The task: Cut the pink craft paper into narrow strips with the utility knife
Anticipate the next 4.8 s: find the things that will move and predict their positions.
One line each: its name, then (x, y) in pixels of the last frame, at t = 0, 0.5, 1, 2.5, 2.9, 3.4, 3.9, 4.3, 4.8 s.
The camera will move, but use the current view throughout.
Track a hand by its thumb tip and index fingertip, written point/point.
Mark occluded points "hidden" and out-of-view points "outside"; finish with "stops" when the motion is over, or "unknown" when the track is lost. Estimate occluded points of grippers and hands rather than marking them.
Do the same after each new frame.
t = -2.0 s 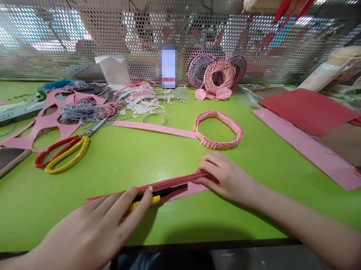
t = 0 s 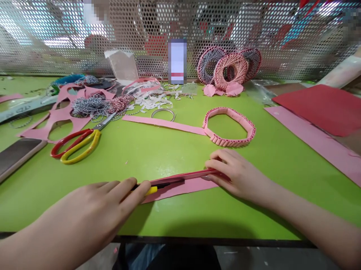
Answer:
yellow utility knife: (149, 191) (138, 192) hidden (161, 188) (163, 183) (157, 182) (150, 182) (144, 180) (134, 179)
folded pink craft paper: (160, 185) (159, 185) (156, 185) (150, 173) (152, 171) (150, 170) (151, 173) stops
left hand: (107, 199)/(146, 190) (97, 200)/(138, 191) unknown
right hand: (206, 175)/(209, 174) (205, 174)/(208, 173) (191, 180)/(197, 175) (199, 180)/(206, 178) stops

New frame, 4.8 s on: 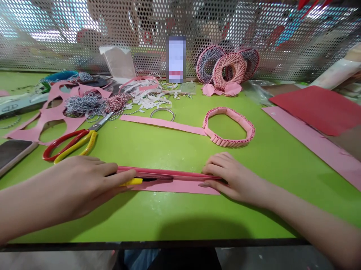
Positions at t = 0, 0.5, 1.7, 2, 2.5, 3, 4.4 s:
yellow utility knife: (135, 181) (170, 231) (173, 192) (161, 151) (161, 165) (171, 161) (145, 161)
folded pink craft paper: (149, 175) (140, 173) (148, 144) (149, 141) (152, 143) stops
left hand: (115, 179)/(130, 179) (164, 232)/(172, 223) (169, 215)/(170, 207) (155, 160)/(162, 155) (141, 161)/(154, 160) (154, 158)/(165, 156) (133, 159)/(145, 157)
right hand: (203, 182)/(205, 180) (183, 182)/(193, 180) (187, 159)/(195, 155) (194, 159)/(200, 157) (198, 162)/(191, 154) (201, 161)/(188, 153) (198, 162)/(188, 153)

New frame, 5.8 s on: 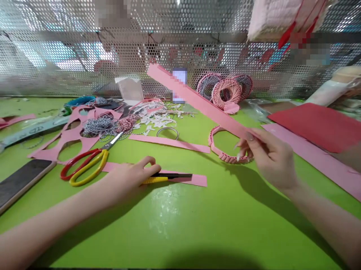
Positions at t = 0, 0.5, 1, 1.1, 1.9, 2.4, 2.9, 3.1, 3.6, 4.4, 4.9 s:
yellow utility knife: (160, 178) (161, 174) (160, 173) (155, 195) (160, 163) (155, 161) (130, 149) (130, 152) (159, 161) (164, 180) (152, 162)
folded pink craft paper: (200, 103) (197, 97) (184, 101) (182, 103) (174, 116) (174, 109) (155, 144) (156, 156) (176, 157) (191, 185) (186, 170)
narrow pink paper strip: (151, 174) (151, 174) (151, 174) (151, 174) (168, 157) (171, 152) stops
left hand: (144, 179)/(155, 172) (156, 176)/(164, 173) (157, 178)/(164, 162) (148, 197)/(162, 177) (169, 163)/(174, 149) (164, 170)/(164, 139) (162, 154)/(144, 149) (163, 153)/(147, 155) (188, 167)/(174, 162) (175, 183)/(181, 166) (166, 167)/(150, 175)
right hand: (245, 139)/(234, 136) (253, 136)/(242, 140) (251, 141)/(241, 142) (251, 142)/(239, 144) (237, 150)/(226, 150) (244, 145)/(235, 160) (211, 180)/(194, 174) (203, 194)/(189, 172) (173, 197)/(177, 186) (190, 176)/(185, 222) (207, 183)/(192, 177)

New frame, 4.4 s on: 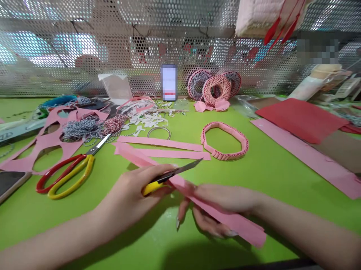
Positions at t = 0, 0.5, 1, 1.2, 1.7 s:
yellow utility knife: (156, 185) (143, 166) (148, 157) (155, 159) (124, 175)
folded pink craft paper: (185, 187) (179, 172) (165, 188) (163, 182) (154, 185)
left hand: (168, 187)/(174, 169) (158, 170)/(141, 180) (159, 165)/(148, 169) (165, 166)/(155, 170) (140, 182)/(137, 180)
right hand: (183, 178)/(180, 227) (200, 184)/(185, 178) unknown

